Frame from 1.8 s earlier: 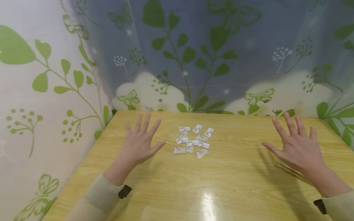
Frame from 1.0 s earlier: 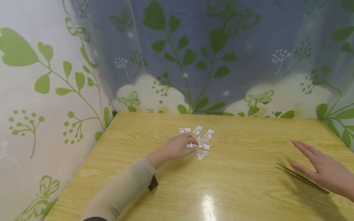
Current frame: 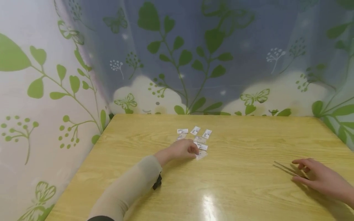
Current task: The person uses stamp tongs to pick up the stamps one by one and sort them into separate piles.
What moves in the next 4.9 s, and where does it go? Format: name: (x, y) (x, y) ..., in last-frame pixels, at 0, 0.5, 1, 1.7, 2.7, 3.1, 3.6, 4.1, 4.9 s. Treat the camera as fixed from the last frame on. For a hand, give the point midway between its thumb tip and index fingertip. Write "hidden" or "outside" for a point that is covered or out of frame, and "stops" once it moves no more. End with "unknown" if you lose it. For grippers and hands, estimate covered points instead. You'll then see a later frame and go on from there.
metal stamp tongs: (296, 173) (293, 173) (291, 171) (273, 153) (233, 146) (222, 152) (220, 154) (219, 156) (217, 155)
right hand: (286, 168) (286, 172) (286, 171) (269, 154) (230, 144) (221, 151) (218, 153) (219, 155) (215, 153)

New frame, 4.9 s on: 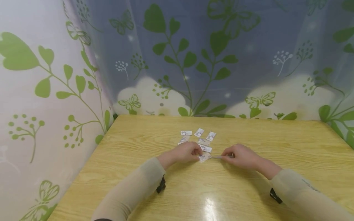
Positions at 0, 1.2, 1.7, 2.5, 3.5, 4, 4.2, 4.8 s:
metal stamp tongs: (221, 158) (233, 160) (236, 161) (239, 164) (232, 163) (232, 164) (232, 163) (263, 149)
pinkish postage stamp: (205, 158) (216, 161) (220, 163) (223, 169) (217, 168) (217, 168) (217, 168) (244, 152)
white printed postage stamp: (206, 149) (213, 152) stops
left hand: (199, 155) (198, 155) (206, 156) (206, 155) (211, 166) (211, 166) (211, 165) (206, 150)
right hand: (219, 156) (233, 160) (236, 161) (237, 162) (229, 161) (230, 162) (231, 161) (260, 148)

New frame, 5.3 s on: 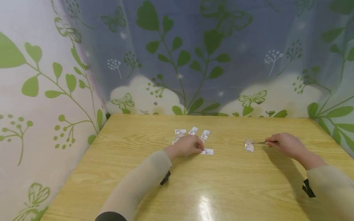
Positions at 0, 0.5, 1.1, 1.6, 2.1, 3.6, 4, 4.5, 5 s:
metal stamp tongs: (264, 142) (262, 134) (259, 131) (254, 128) (255, 129) (226, 153) (223, 152) (222, 150) (228, 154)
pinkish postage stamp: (249, 145) (248, 136) (246, 133) (241, 131) stops
right hand: (262, 142) (260, 134) (256, 131) (252, 129) (254, 129) (224, 152) (222, 151) (222, 149) (227, 152)

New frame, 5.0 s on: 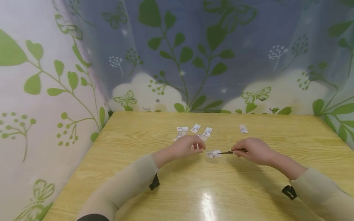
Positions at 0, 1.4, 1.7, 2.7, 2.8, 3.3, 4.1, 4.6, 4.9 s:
metal stamp tongs: (231, 152) (223, 162) (222, 161) (219, 155) (219, 155) (220, 159) (233, 151) (262, 149) (273, 152)
white printed postage stamp: (214, 154) (208, 163) (208, 163) (206, 162) (207, 161) (207, 162) (218, 153) (245, 148) (255, 151)
left hand: (203, 148) (204, 158) (203, 160) (203, 160) (203, 160) (204, 160) (195, 148) (185, 144) (186, 145)
right hand: (229, 150) (223, 158) (222, 158) (219, 153) (219, 153) (220, 158) (232, 150) (259, 148) (270, 150)

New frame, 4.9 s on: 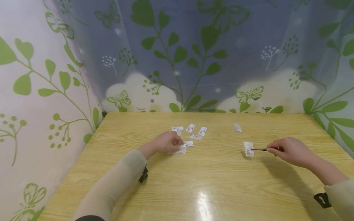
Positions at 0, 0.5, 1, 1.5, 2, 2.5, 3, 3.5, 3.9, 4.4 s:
metal stamp tongs: (266, 150) (265, 152) (265, 152) (269, 150) (240, 140) (214, 140) (207, 143) (202, 142) (202, 143) (200, 142)
right hand: (263, 149) (262, 151) (261, 151) (265, 150) (238, 140) (214, 140) (206, 143) (202, 142) stops

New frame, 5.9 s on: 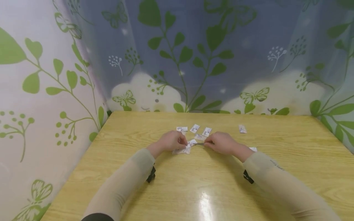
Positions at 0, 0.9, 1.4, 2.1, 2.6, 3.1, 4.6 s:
metal stamp tongs: (203, 144) (217, 143) (224, 161) (221, 159) (218, 158) (221, 160) (270, 150)
white printed postage stamp: (192, 143) (203, 142) (209, 163) (207, 163) (208, 162) (208, 162) (254, 152)
left hand: (186, 145) (186, 144) (201, 158) (202, 162) (203, 163) (203, 163) (176, 149)
right hand: (203, 143) (217, 143) (225, 159) (221, 158) (218, 157) (220, 159) (266, 149)

